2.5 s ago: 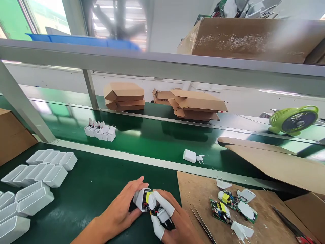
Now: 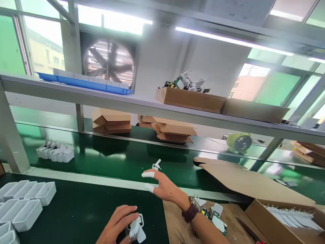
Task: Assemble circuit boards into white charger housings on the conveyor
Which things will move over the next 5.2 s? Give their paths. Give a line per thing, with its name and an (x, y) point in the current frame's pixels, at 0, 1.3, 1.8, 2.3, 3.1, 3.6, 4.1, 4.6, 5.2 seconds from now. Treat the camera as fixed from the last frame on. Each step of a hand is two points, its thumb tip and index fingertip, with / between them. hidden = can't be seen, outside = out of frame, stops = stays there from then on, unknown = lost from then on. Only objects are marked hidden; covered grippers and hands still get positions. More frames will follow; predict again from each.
white charger housing: hidden (141, 211) (142, 215) (143, 209) (143, 209) (141, 220) (139, 218) (145, 209) (149, 211)
circuit board with plug cap: hidden (143, 204) (143, 208) (144, 204) (145, 204) (145, 204) (145, 204) (146, 205) (149, 209)
right hand: (148, 187)/(142, 175) (148, 216)/(140, 207) (146, 224)/(137, 215) (148, 215)/(141, 205) (148, 216)/(142, 206) (147, 214)/(137, 218) (147, 214)/(141, 212) (150, 218)/(143, 207) (165, 199)/(162, 188)

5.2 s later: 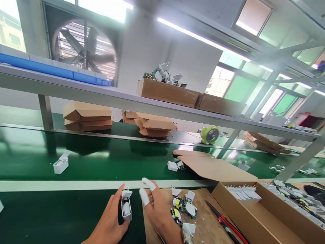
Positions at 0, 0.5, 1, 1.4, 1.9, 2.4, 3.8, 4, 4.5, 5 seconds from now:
white charger housing: (126, 207) (123, 188) (123, 194) (123, 198) (121, 195) stops
circuit board with plug cap: (126, 204) (123, 186) (123, 192) (123, 195) (121, 190) stops
white charger with loose plug cap: (173, 166) (166, 162) (142, 198) (134, 195) (130, 193) stops
white charger housing: outside outside outside outside outside outside (100, 230) stops
circuit board with plug cap: hidden hidden (173, 166) (173, 166) (156, 197) outside (110, 219) (112, 220) (111, 219) (111, 217)
left hand: (123, 216)/(124, 185) (115, 214)/(123, 191) (123, 213)/(125, 215) (124, 212)/(116, 177) (118, 216)/(113, 172) outside (98, 243)/(104, 202) outside/(103, 203) outside/(103, 203) outside/(102, 204)
right hand: (144, 191)/(141, 181) (164, 164)/(165, 160) (150, 199)/(144, 196) (138, 196)/(132, 179) unknown

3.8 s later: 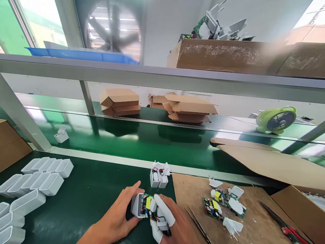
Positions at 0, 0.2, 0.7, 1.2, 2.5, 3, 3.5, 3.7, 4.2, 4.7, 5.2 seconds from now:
white charger housing: (137, 205) (137, 205) (137, 206) (137, 206) (137, 205) (137, 205) (138, 207) (140, 209) (140, 209) (142, 208) (149, 206)
circuit board with plug cap: (149, 205) (150, 206) (149, 204) (149, 202) (147, 198) (146, 196) (146, 198) (147, 202) (139, 212) (145, 217) (149, 210)
left hand: (136, 214)/(139, 182) (135, 214)/(139, 183) (134, 214)/(138, 183) (133, 215)/(138, 183) (136, 214)/(137, 183) (139, 214)/(137, 182) (139, 215)/(139, 183) (140, 220)/(143, 189) (139, 213)/(141, 195) (142, 193)/(142, 190) (152, 189)/(146, 194)
right hand: (162, 220)/(156, 196) (162, 222)/(155, 195) (161, 223)/(154, 193) (163, 219)/(154, 190) (162, 218)/(152, 192) (161, 214)/(151, 192) (161, 216)/(149, 195) (158, 218)/(148, 199) (154, 217)/(142, 206) (154, 219)/(145, 206) (163, 219)/(151, 210)

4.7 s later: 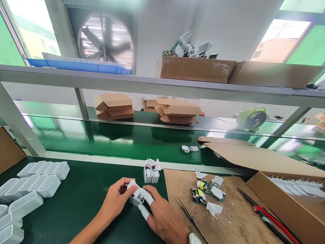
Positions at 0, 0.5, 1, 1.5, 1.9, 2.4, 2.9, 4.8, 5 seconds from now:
white charger housing: (136, 197) (143, 195) (141, 195) (144, 189) (145, 191) (148, 192) (148, 194) hidden (151, 201)
circuit board with plug cap: (137, 192) (144, 189) (142, 188) (146, 185) (146, 187) (150, 187) (149, 190) hidden (152, 197)
circuit board with plug cap: (186, 149) (186, 149) (186, 149) (186, 149) (186, 149) (186, 149) (186, 149) (152, 146) (184, 166)
left hand: (137, 184)/(136, 183) (145, 181)/(140, 185) (142, 186)/(138, 187) (130, 180)/(133, 179) (135, 185)/(137, 185) (130, 180)/(133, 180) (139, 195)/(141, 185) (158, 148)/(157, 145) (183, 167)/(182, 165)
right hand: (148, 207)/(140, 196) (156, 207)/(145, 200) (153, 204)/(141, 193) (151, 196)/(142, 189) (153, 197)/(146, 187) (157, 201)/(148, 191) (157, 202)/(148, 194) unknown

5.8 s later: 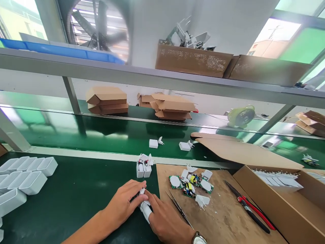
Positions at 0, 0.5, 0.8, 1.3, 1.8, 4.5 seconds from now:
white charger housing: (144, 203) (141, 196) (140, 196) (138, 199) (128, 177) (133, 169)
circuit board with plug cap: (143, 191) (142, 191) (147, 183) (138, 179) (130, 175) (133, 165)
white charger housing: outside outside outside outside hidden (22, 231)
left hand: (145, 195)/(149, 184) (120, 174)/(124, 161) (138, 210)/(130, 174) (139, 211)/(127, 178) (126, 185)/(126, 159) (36, 225)/(31, 234)
right hand: (153, 214)/(141, 207) (154, 210)/(150, 216) (147, 194)/(142, 190) (143, 191)/(135, 191) (164, 154)/(160, 144) unknown

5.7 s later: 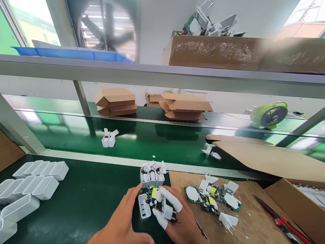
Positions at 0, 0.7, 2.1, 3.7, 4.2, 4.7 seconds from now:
white charger housing: (144, 206) (135, 205) (135, 205) hidden (145, 212) (145, 209)
circuit board with plug cap: (156, 197) (147, 205) (146, 205) hidden (145, 204) (148, 203)
circuit board with plug cap: (215, 155) (215, 155) (215, 155) (188, 158) (212, 185) (212, 185)
left hand: (147, 234)/(140, 183) (135, 212)/(138, 184) (134, 213)/(137, 184) unknown
right hand: (162, 208)/(161, 190) (156, 217)/(149, 193) (157, 218)/(149, 192) (190, 164)/(187, 160) (168, 219)/(158, 203) (156, 219)/(144, 210)

